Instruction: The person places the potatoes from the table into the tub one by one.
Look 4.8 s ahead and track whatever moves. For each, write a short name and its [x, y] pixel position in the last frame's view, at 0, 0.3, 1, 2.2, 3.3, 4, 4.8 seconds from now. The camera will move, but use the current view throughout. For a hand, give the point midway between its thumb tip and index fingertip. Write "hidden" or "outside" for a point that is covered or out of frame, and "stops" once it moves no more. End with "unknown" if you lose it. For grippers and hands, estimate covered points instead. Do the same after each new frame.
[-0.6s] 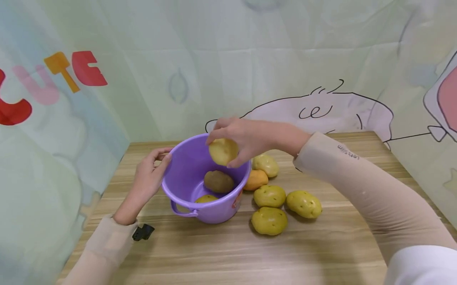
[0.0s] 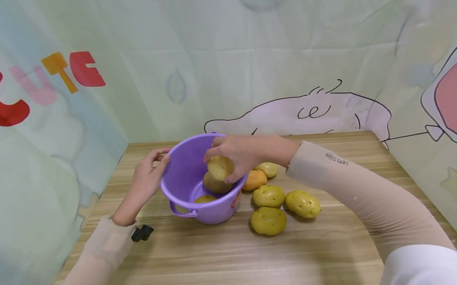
pale tan potato: [221, 167] [222, 170] [209, 181] stops
right hand: [208, 172] [209, 172] [210, 166] [227, 148] [250, 154] [252, 165] [252, 169]

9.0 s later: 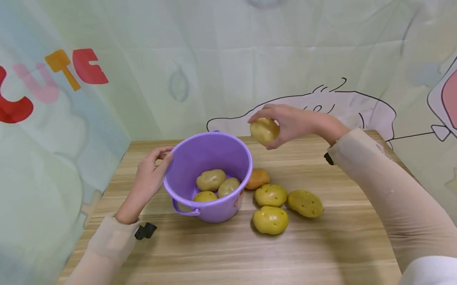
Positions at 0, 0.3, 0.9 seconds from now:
smooth tan potato: [264, 131] [255, 130] [236, 138]
right hand: [249, 136] [239, 135] [221, 143]

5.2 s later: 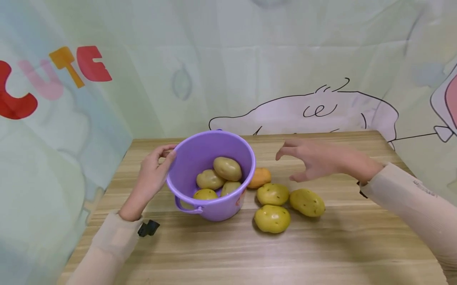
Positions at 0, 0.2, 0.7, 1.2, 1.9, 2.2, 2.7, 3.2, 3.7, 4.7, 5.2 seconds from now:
yellow spotted oval potato: [307, 203] [307, 203] [307, 203] [305, 202] [303, 203] [303, 202] [304, 200] [305, 194] [304, 183] [297, 158] [287, 150]
right hand: [274, 169] [277, 175] [286, 185] [287, 198] [285, 204] [285, 204] [288, 201] [289, 196] [289, 184] [279, 160] [270, 153]

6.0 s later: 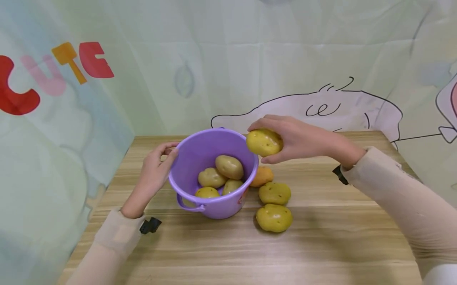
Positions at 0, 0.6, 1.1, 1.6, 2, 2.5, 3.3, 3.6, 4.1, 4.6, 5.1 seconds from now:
yellow spotted oval potato: [264, 142] [237, 149] [233, 162] [231, 164] [221, 184] stops
right hand: [247, 147] [222, 153] [217, 163] [216, 166] [217, 159] [222, 157] [244, 155] [253, 156] [261, 170] [262, 191] [258, 208]

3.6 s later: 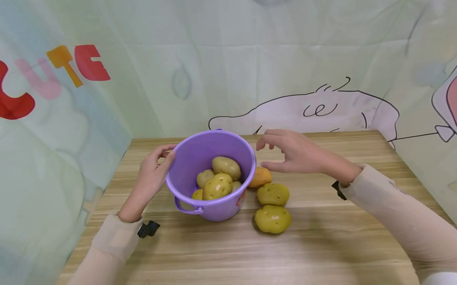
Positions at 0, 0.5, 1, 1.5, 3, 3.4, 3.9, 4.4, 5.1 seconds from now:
yellow spotted lumpy potato: [273, 219] [273, 219] [273, 219] [273, 219] [267, 224] [267, 224] [268, 218] [270, 210] [274, 195]
right hand: [251, 158] [259, 171] [260, 192] [256, 209] [253, 225] [253, 225] [254, 219] [254, 211] [259, 197]

